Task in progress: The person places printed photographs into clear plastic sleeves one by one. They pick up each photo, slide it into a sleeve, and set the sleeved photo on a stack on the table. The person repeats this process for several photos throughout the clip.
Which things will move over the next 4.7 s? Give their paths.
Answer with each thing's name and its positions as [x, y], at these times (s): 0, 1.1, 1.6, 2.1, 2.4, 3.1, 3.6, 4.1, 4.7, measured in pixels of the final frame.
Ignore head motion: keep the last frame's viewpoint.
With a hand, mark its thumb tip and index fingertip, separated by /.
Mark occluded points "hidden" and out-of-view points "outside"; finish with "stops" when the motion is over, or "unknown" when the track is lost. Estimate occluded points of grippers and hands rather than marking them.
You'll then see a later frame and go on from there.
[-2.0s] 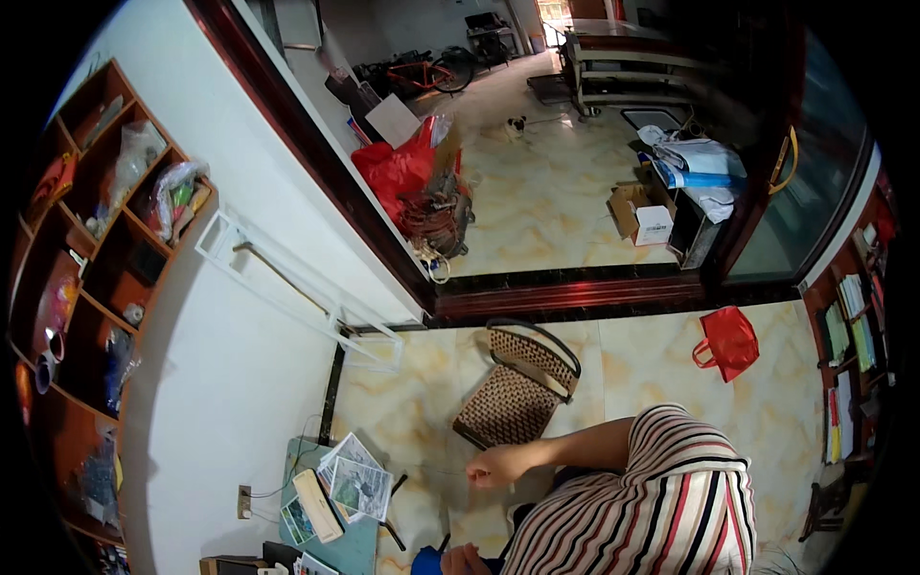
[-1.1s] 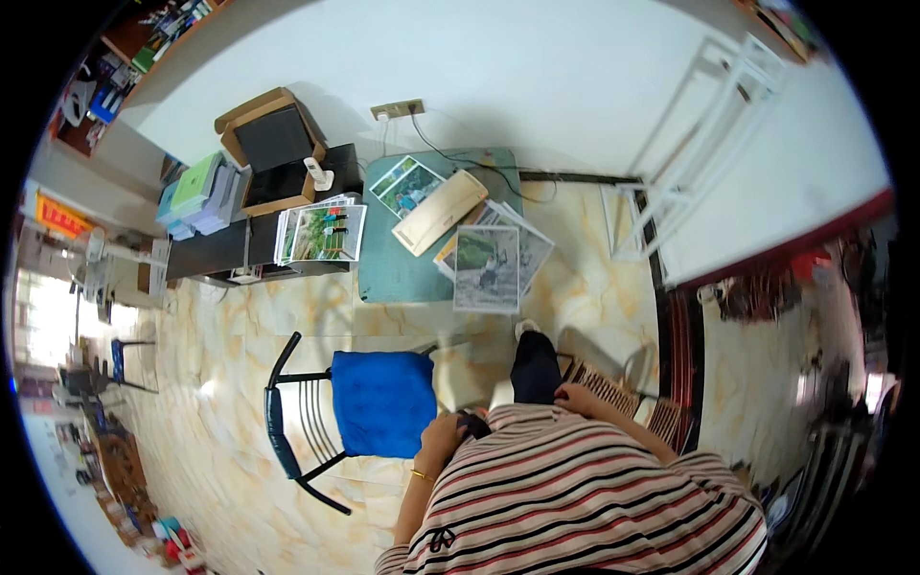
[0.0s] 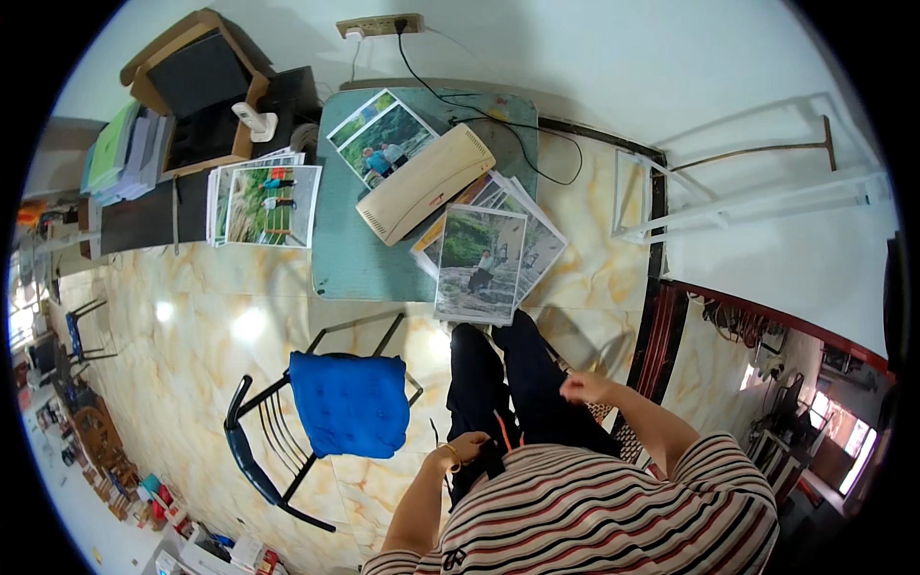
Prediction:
photo of a person on rocks in a cloudy plastic sleeve: [480, 263] [492, 289] [489, 273] [482, 250] [479, 242] [470, 241] [490, 232] [531, 238] [559, 225]
left hand: [489, 440]/[490, 441] [461, 367]/[459, 366] [431, 283]/[435, 284] [448, 285]/[447, 286] [445, 280]/[443, 283] [440, 286]/[436, 288] [465, 257]/[460, 249] [481, 283]/[480, 278] [515, 294]/[519, 284]
right hand: [563, 392]/[563, 394] [521, 279]/[519, 280] [519, 269]/[518, 271] [510, 239]/[512, 243] [505, 232]/[510, 240] [501, 231]/[506, 240] [522, 251]/[525, 252] [574, 236]/[575, 220] [578, 268]/[580, 261]

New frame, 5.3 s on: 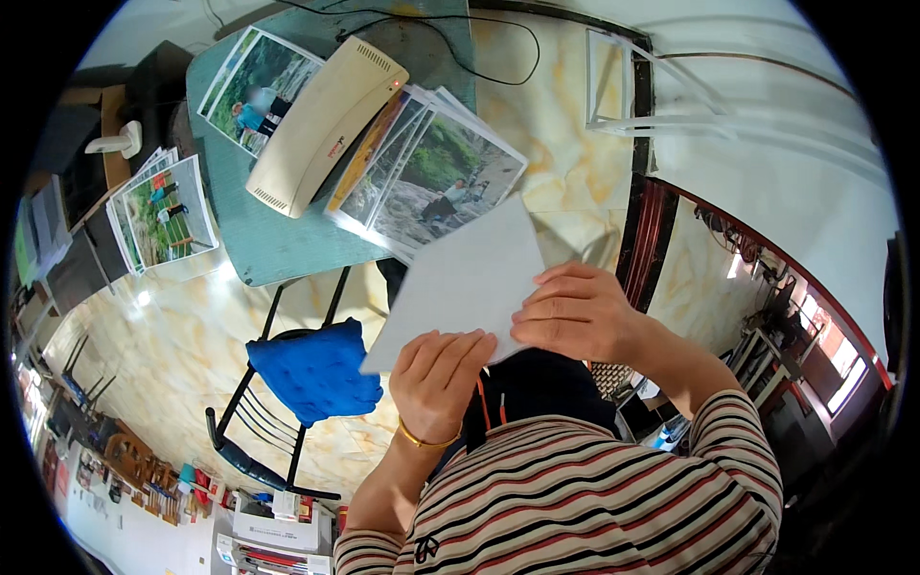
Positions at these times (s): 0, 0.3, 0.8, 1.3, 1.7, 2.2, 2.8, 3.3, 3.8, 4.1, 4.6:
photo of a person on rocks in a cloudy plastic sleeve: [460, 287] [464, 319] [430, 295] [457, 290] [478, 267] [430, 209] [419, 203] [422, 203] [417, 201] [415, 201] [407, 198]
left hand: [476, 358]/[486, 347] [463, 378]/[473, 369] [450, 350]/[455, 340] [401, 354]/[403, 338] [421, 324]/[421, 309] [411, 268]/[417, 273] [405, 257]/[410, 262] [406, 255]/[410, 258] [401, 247]/[407, 252] [399, 247]/[403, 250] [392, 242]/[396, 246]
right hand: [536, 336]/[527, 330] [533, 300]/[523, 295] [528, 340]/[517, 277] [538, 310]/[535, 307] [576, 237]/[576, 220] [499, 213]/[495, 201] [477, 198]/[476, 190] [480, 200]/[481, 193] [473, 195]/[476, 187] [469, 191]/[472, 184] [462, 187]/[465, 181]

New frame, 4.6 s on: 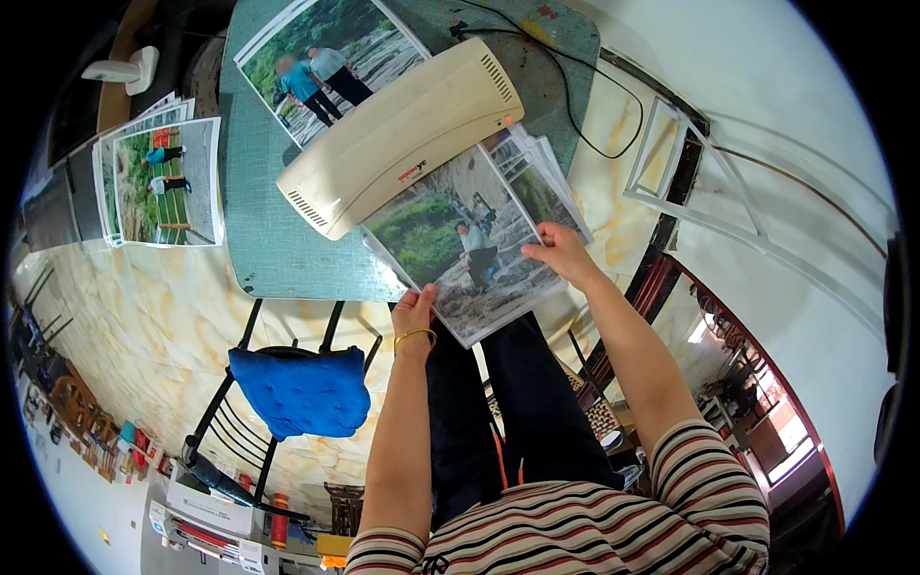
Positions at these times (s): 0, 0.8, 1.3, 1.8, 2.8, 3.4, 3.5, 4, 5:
photo of a person on rocks in a cloudy plastic sleeve: [460, 241] [453, 228] [453, 223] [450, 222] [458, 223] [455, 221] [453, 224] [461, 222] [462, 224]
glossy laminated photos of a couple on rocks: [329, 63] [329, 63] [329, 63] [329, 63] [327, 51] [293, 34] [258, 29] [131, 180] [141, 181]
left hand: [430, 285]/[432, 289] [425, 273]/[426, 278] [423, 265]/[421, 276] [383, 272]/[382, 281] [288, 102]/[287, 101] [230, 58]/[225, 65] [216, 39]/[212, 46] [114, 259]/[122, 250] [210, 200]/[174, 170]
right hand: [525, 251]/[528, 243] [521, 237]/[524, 231] [518, 232]/[522, 226] [521, 221]/[531, 216] [530, 203]/[532, 201] stops

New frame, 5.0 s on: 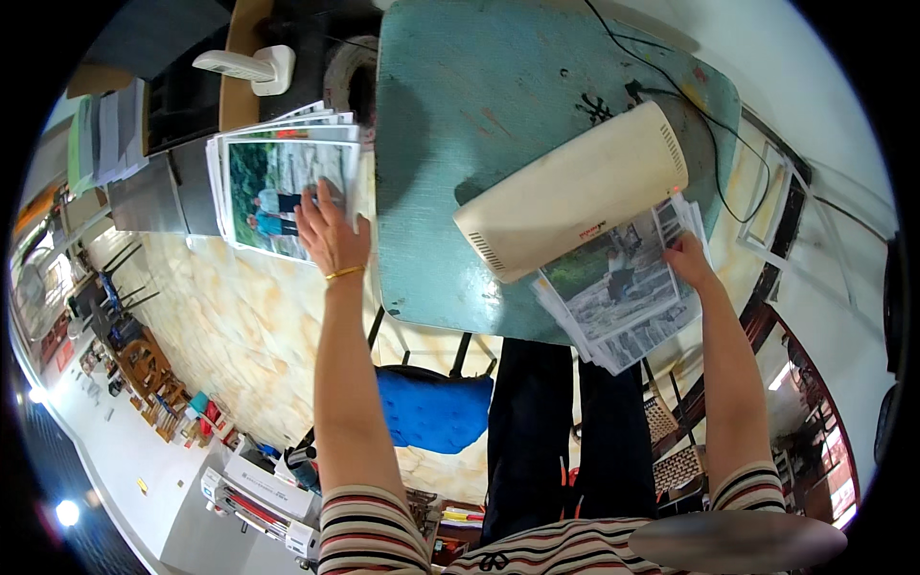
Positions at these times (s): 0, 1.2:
glossy laminated photos of a couple on rocks: [290, 194] [343, 215]
left hand: [358, 219]/[320, 183] [570, 449]/[566, 446]
right hand: [664, 253]/[674, 252] [675, 285]/[677, 279]

